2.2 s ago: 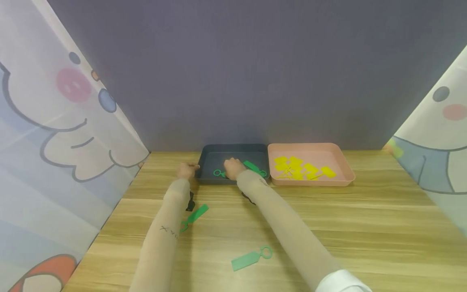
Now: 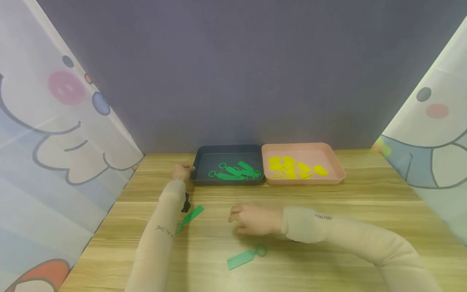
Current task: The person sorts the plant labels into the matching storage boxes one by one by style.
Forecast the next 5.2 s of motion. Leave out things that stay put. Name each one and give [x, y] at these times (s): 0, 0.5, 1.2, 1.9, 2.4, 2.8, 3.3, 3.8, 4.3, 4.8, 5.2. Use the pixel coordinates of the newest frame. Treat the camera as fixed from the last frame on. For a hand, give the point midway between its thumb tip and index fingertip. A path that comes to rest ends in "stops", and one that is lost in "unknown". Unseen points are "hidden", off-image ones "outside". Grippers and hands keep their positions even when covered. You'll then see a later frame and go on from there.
green plant label with ring: [246, 257] [245, 257] [243, 255] [244, 254] [243, 255] [241, 247] [240, 229] [237, 200] [234, 170] [237, 158] [243, 158]
right hand: [231, 231] [241, 257] [242, 264] [244, 263] [244, 263] [241, 255] [239, 236] [234, 205] [234, 173] [237, 161] [244, 163]

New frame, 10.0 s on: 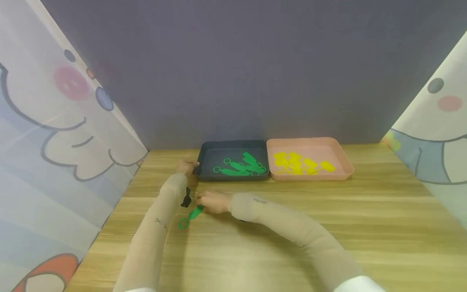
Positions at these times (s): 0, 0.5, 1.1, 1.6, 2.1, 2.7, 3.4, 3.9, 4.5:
green plant label with ring: [193, 214] [193, 215] [193, 216] [199, 215] [215, 209] [231, 194] [238, 169] [233, 158] [237, 159]
right hand: [198, 214] [198, 216] [199, 216] [206, 216] [222, 208] [238, 194] [245, 170] [241, 160] [241, 162]

